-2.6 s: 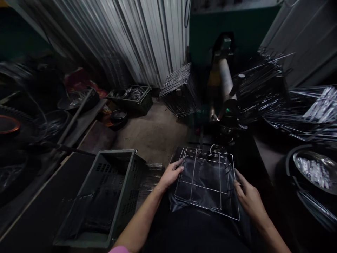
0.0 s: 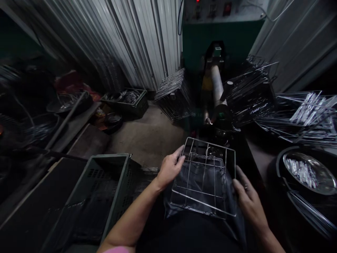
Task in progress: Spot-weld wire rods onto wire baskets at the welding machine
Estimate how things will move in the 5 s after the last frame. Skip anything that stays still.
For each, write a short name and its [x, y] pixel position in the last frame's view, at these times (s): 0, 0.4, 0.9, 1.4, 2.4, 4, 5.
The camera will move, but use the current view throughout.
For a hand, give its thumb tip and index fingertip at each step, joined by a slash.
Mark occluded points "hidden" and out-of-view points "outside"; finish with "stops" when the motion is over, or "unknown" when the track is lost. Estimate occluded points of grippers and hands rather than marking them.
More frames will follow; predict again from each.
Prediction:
wire basket: [199, 186] [201, 185] [201, 185] [200, 184] [196, 186] [206, 185] [201, 206]
flat wire grid panel: [206, 177] [202, 183] [201, 183] [200, 183] hidden hidden hidden
bunch of short wire rods: hidden hidden hidden hidden hidden [322, 180] [258, 192]
left hand: [184, 157]/[185, 147] [180, 171]/[181, 161] [179, 174]/[180, 166] [180, 192]/[180, 167] [186, 155]/[185, 160] [192, 165]/[188, 162] [177, 188]/[176, 171]

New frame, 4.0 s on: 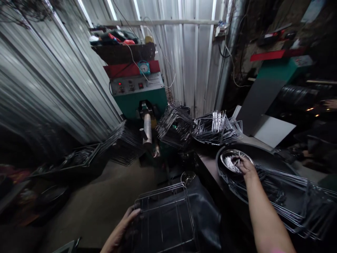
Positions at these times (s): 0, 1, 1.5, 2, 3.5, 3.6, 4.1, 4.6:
wire basket: [164, 219] outside [149, 245] [136, 228] [125, 191] [128, 188] [130, 185] [132, 181]
bunch of short wire rods: [238, 162] [202, 198] [198, 194] [202, 190] [188, 194] [182, 189] [159, 178] [158, 177]
left hand: [139, 205]/[141, 203] [113, 244]/[120, 223] [118, 229]/[123, 216] [114, 221]/[107, 201] [145, 195]/[142, 169] [146, 194]/[144, 168] [149, 190]/[149, 166] [148, 186]/[148, 164]
right hand: [237, 153]/[237, 156] [200, 196]/[198, 192] [198, 193]/[196, 191] [202, 186]/[202, 184] [183, 193]/[184, 190] [177, 194]/[178, 187] [154, 179]/[153, 180] [154, 182]/[150, 178]

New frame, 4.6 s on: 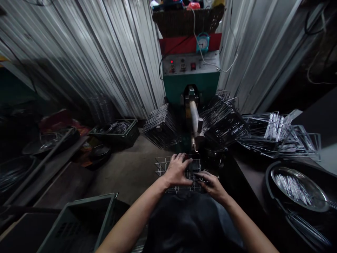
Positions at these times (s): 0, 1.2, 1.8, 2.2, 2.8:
wire basket: [178, 174] [179, 168] [182, 164] [183, 161] [184, 161]
bunch of short wire rods: [203, 179] [202, 168] [203, 160] [204, 156] [246, 211]
left hand: [190, 182]/[191, 159] [190, 171]/[191, 151] [191, 160]/[191, 144] [193, 156]/[190, 141] [179, 162]/[175, 146]
right hand: [199, 182]/[193, 175] [199, 168]/[194, 167] [200, 160]/[199, 159] [199, 154]/[199, 155] [243, 202]/[241, 198]

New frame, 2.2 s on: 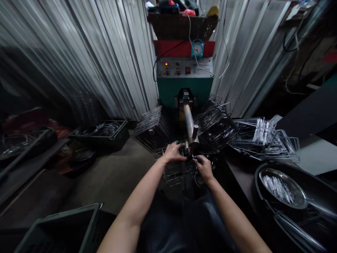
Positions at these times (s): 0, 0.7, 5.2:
bunch of short wire rods: [197, 160] [238, 214] hidden
left hand: [186, 160]/[184, 145] [172, 166]/[168, 150] unknown
right hand: [193, 158]/[192, 159] [235, 204]/[233, 201] [205, 175]/[205, 175]

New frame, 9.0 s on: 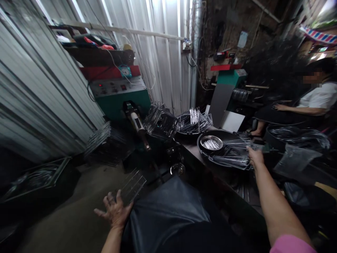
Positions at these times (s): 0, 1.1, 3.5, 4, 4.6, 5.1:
wire basket: [128, 191] [152, 187] hidden [151, 163] [155, 159] [154, 158]
bunch of short wire rods: hidden [198, 170] [206, 149] [178, 162] [160, 162] [157, 162]
left hand: [130, 199]/[120, 191] [148, 197]/[138, 176] unknown
right hand: [241, 145]/[243, 148] [195, 167]/[195, 165] [204, 149]/[202, 149] [178, 165]/[174, 164] [161, 166]/[156, 167] [160, 163]/[154, 165]

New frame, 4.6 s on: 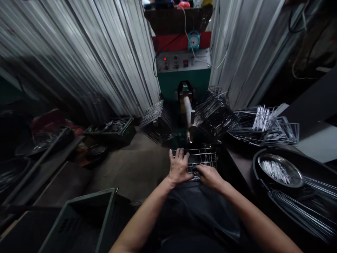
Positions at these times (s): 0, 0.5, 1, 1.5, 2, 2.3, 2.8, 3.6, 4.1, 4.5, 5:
wire basket: [196, 164] [194, 160] [192, 155] [192, 151] [193, 151] [191, 152] [190, 146] [188, 148] [191, 166] [173, 166] [173, 164]
bunch of short wire rods: [200, 170] [196, 165] [194, 158] [195, 151] [200, 151] [201, 146] [201, 142] [232, 181] [223, 189] [207, 169] [198, 164]
left hand: [193, 174]/[189, 154] [188, 168]/[186, 150] [188, 162]/[186, 144] [189, 154]/[186, 139] [191, 154]/[186, 138] [190, 151]/[184, 138] [190, 145]/[185, 132] [178, 149]/[171, 138] [184, 170]/[180, 152] [186, 174]/[187, 153] [185, 171]/[187, 151]
right hand: [200, 175]/[194, 172] [199, 169]/[192, 168] [196, 162]/[190, 161] [196, 154]/[190, 152] [200, 153]/[194, 149] [199, 149]/[196, 146] [199, 144]/[198, 141] [231, 176]/[233, 174] [223, 188]/[221, 185] [208, 176]/[206, 173] [194, 166]/[191, 166]

